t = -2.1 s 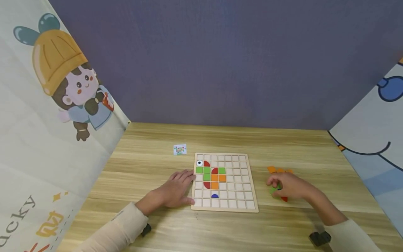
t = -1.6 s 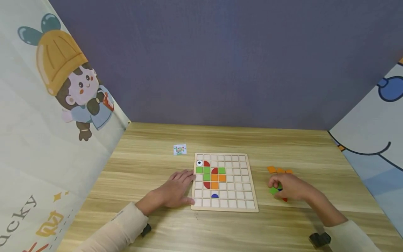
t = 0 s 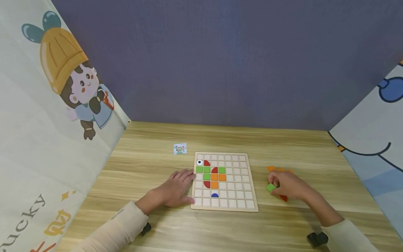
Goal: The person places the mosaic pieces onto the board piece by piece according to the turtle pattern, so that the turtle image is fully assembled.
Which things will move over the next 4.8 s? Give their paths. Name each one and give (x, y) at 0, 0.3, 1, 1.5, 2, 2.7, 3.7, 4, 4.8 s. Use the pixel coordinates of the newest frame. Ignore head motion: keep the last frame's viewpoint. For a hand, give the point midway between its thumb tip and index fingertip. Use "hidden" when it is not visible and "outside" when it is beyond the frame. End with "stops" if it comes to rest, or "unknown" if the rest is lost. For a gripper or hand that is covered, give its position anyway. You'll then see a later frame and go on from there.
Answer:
green square tile: (271, 188) (270, 186) (263, 183) (254, 179) (243, 182) (229, 185) (223, 185) stops
right hand: (274, 191) (272, 189) (267, 182) (258, 180) (247, 182) (233, 185) (227, 185) (228, 184) (245, 172)

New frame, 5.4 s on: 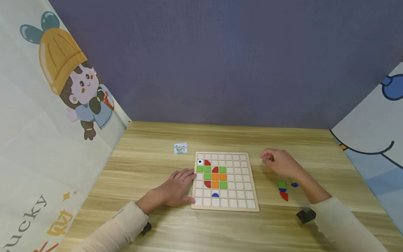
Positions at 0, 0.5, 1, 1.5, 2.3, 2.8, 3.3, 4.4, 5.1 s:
orange square tile: (271, 169) (271, 169) (273, 168) (274, 167) (267, 164) (260, 163) (250, 164) (231, 169) (230, 170)
right hand: (264, 160) (273, 167) (275, 170) (276, 170) (271, 165) (263, 163) (253, 164) (233, 170) (236, 169)

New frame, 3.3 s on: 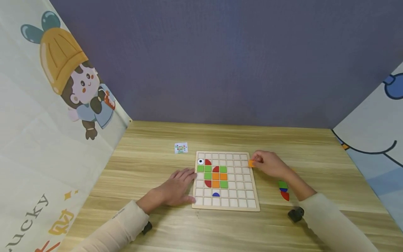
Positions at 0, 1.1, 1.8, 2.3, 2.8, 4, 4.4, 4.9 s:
orange square tile: (251, 164) (232, 169) stops
right hand: (254, 164) (234, 170) (237, 168) (249, 167) (260, 168) (285, 184) stops

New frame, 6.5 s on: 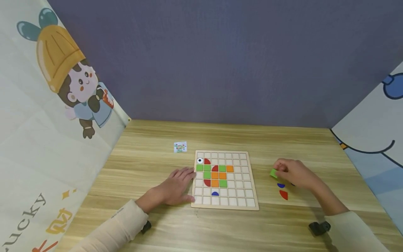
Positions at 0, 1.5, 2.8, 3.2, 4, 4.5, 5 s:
green square tile: (274, 174) (241, 172) (231, 176) stops
right hand: (278, 173) (243, 171) (233, 175) (236, 173) (255, 166) (272, 165) (280, 169)

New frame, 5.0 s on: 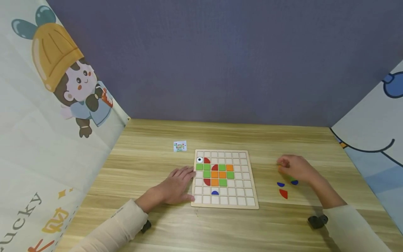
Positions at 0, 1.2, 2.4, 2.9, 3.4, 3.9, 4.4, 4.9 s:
orange square tile: (280, 169) (280, 167) (263, 167) (252, 171) (240, 178) (231, 182) stops
right hand: (280, 168) (283, 170) (266, 167) (254, 171) (242, 179) (235, 183) (234, 183) (241, 179)

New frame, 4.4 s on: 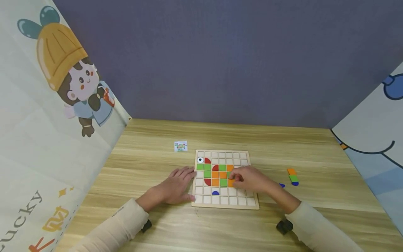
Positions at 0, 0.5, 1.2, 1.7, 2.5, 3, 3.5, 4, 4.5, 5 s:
red quarter-circle tile: (284, 194) (284, 194) (284, 194) (284, 194) (283, 193) (284, 192) (280, 186) (274, 179) (264, 176) (253, 170)
right hand: (234, 184) (241, 180) (262, 175) (273, 187) (285, 197) (286, 196) (281, 191) (275, 184) (266, 180) (253, 174)

